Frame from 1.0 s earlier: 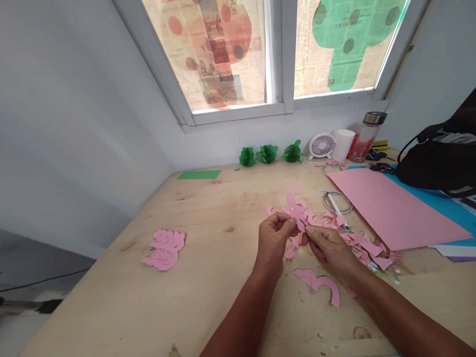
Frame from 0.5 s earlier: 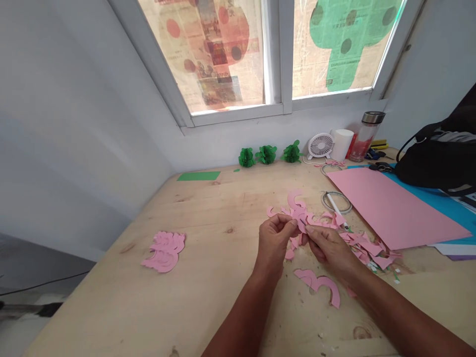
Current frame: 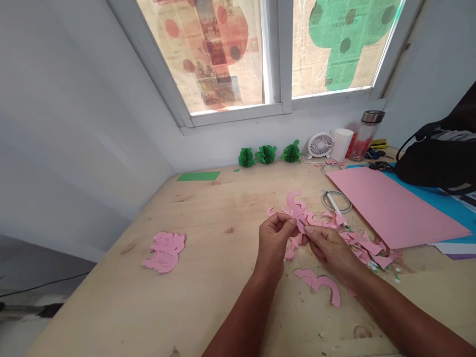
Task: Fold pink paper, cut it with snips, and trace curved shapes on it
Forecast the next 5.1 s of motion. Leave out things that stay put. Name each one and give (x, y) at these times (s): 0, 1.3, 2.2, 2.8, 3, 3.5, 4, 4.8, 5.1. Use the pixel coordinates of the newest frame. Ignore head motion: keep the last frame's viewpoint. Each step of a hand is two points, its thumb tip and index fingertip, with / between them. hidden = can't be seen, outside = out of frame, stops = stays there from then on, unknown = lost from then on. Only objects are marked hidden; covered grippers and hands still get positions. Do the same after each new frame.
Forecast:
blue-handled snips: (309, 229) (309, 228) (308, 227) (308, 228) (313, 221) (327, 223) (340, 214) (330, 217) (332, 217)
curved pink paper cutout: (297, 212) (298, 212) (299, 211) (298, 211) (296, 210) (307, 219) (298, 217) (303, 221) (301, 221)
left hand: (298, 222)/(295, 224) (302, 220)/(298, 227) (302, 220)/(300, 227) (300, 220)/(297, 226) (296, 218)/(293, 224) (307, 225)/(304, 229) (301, 222)/(298, 228) (293, 220)/(288, 216) (291, 213)/(288, 216)
right hand: (305, 225)/(304, 246) (305, 223)/(306, 245) (307, 223)/(307, 244) (306, 224)/(305, 243) (308, 223)/(314, 240) (310, 224)/(314, 230) (326, 209)/(324, 205) (315, 218)/(320, 225) (316, 217)/(320, 223)

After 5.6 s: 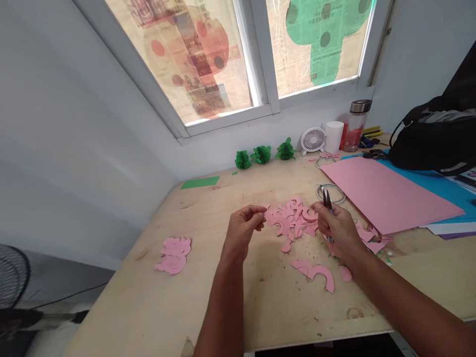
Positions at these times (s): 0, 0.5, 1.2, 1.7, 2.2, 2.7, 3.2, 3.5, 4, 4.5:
blue-handled snips: (328, 204) (342, 203) (343, 202) (343, 201) (346, 202) (354, 200) (382, 200) (387, 212) (378, 227) (327, 221)
curved pink paper cutout: (281, 218) (288, 233) (288, 233) (288, 233) hidden hidden hidden hidden hidden hidden
pink paper arch cutout: (315, 271) (315, 271) (315, 271) (315, 271) (315, 271) (315, 271) (315, 271) (315, 271) (318, 271) (303, 271)
bunch of curved pink cutouts: (296, 214) (296, 214) (282, 224) (273, 230) (263, 235) (261, 232) (274, 232) (277, 233) (266, 233) (266, 233)
left hand: (266, 215)/(268, 214) (277, 211)/(280, 205) unknown
right hand: (314, 203)/(315, 211) (331, 194)/(327, 200) (332, 194)/(326, 199) (333, 194)/(327, 199) (334, 192)/(331, 198) (342, 189)/(339, 195) (369, 185)/(364, 190) (372, 198)/(369, 204) (361, 214)/(357, 220) (313, 225)/(319, 233)

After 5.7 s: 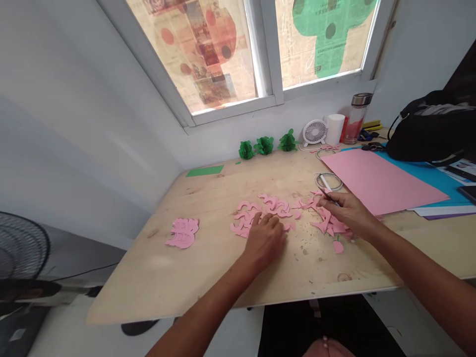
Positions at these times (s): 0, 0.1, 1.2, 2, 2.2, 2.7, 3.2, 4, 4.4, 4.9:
blue-handled snips: (335, 201) (342, 200) (374, 210) (389, 208) (387, 206) (395, 203) (410, 214) (422, 222) (434, 223) (456, 223)
pile of pink paper scraps: (328, 216) (328, 216) (328, 216) (328, 216) (328, 216) (328, 216) (367, 223) (369, 223) (377, 220) (371, 219)
white pen: (326, 183) (326, 183) (326, 183) (330, 180) (333, 184) (334, 178) (350, 172) stops
left hand: (285, 237)/(286, 234) (307, 253)/(306, 235) (286, 218)/(286, 209) (326, 197)/(333, 191) (333, 193)/(332, 186) (327, 181)/(325, 173) (363, 218)/(364, 207) (367, 239)/(363, 206) (380, 231)/(371, 193) (366, 230)/(364, 215)
right hand: (319, 199)/(322, 211) (326, 201)/(328, 210) (356, 207)/(350, 215) (372, 202)/(365, 212) (370, 201)/(363, 210) (378, 199)/(372, 210) (390, 208)/(388, 220) (401, 214)/(393, 224) (413, 216)/(405, 225) (432, 212)/(425, 224)

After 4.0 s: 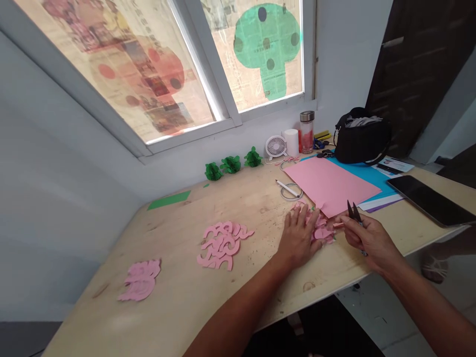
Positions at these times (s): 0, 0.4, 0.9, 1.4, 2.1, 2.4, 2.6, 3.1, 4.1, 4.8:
blue-handled snips: (356, 219) (364, 218) (378, 215) (375, 213) (369, 216) (339, 218) (337, 219) hidden hidden hidden
pink paper sheet: (329, 183) (329, 183) (329, 183) (330, 181) (322, 162) (304, 172) (302, 177) (298, 187) (310, 192) (307, 191)
pink paper sheet: hidden hidden hidden hidden hidden (333, 179) (329, 189) hidden hidden (315, 220)
left hand: (325, 242)/(318, 211) (333, 231)/(322, 198) (324, 232)/(322, 218) (335, 224)/(327, 208) (308, 184)/(311, 170) (291, 200)/(296, 183) (295, 211)/(299, 196) (301, 227)/(305, 216) (299, 216)/(303, 212) (282, 245)/(281, 225)
right hand: (340, 215)/(339, 224) (348, 215)/(347, 223) (361, 210)/(361, 219) (356, 209)/(370, 227) (354, 215)/(352, 215) (339, 220)/(336, 215) (339, 222)/(336, 216) (320, 212)/(320, 212) (320, 221)/(329, 227) (326, 211)/(325, 217)

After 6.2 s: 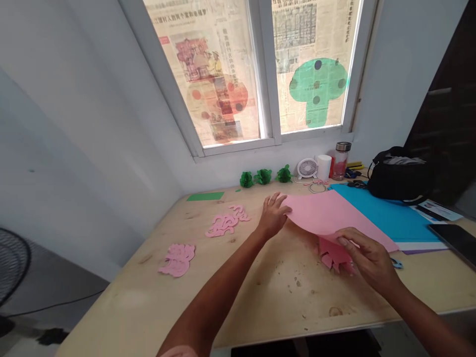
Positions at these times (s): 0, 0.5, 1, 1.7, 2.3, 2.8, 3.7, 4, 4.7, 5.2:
pink paper sheet: (320, 213) (265, 278) (274, 287) (275, 283) (268, 282) (272, 280) (273, 280) (273, 281) (274, 278) (276, 277)
left hand: (284, 216)/(291, 214) (224, 316)/(237, 321) (210, 325)/(215, 327) (218, 299)/(217, 311) (222, 300)/(218, 280) (238, 320)/(239, 293) (241, 323)/(241, 292) (241, 323)/(242, 292) (244, 328)/(243, 293) (251, 331)/(245, 293)
right hand: (340, 240)/(333, 245) (331, 303)/(317, 292) (323, 288)/(324, 287) (319, 278)/(320, 251) (259, 300)/(252, 282) (264, 303)/(253, 286) (266, 307)/(257, 287) (266, 308)/(256, 288) (249, 322)/(241, 302) (270, 351)/(259, 306)

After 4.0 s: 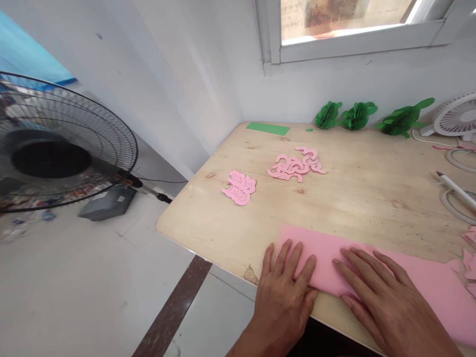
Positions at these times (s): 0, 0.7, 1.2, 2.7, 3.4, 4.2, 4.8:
pink paper sheet: (372, 276) (370, 271) (372, 270) (368, 277) (371, 283) (373, 280) (371, 299)
left hand: (311, 290)/(317, 261) (313, 297)/(317, 262) (321, 305)/(318, 262) (318, 301)/(317, 262) outside/(371, 310) (286, 314)/(287, 278) (329, 323)/(350, 322)
right hand: (346, 294)/(335, 264) (325, 299)/(314, 270) (347, 343)/(338, 288) (366, 352)/(359, 300) (366, 356)/(363, 303) (367, 352)/(361, 304) outside/(398, 322)

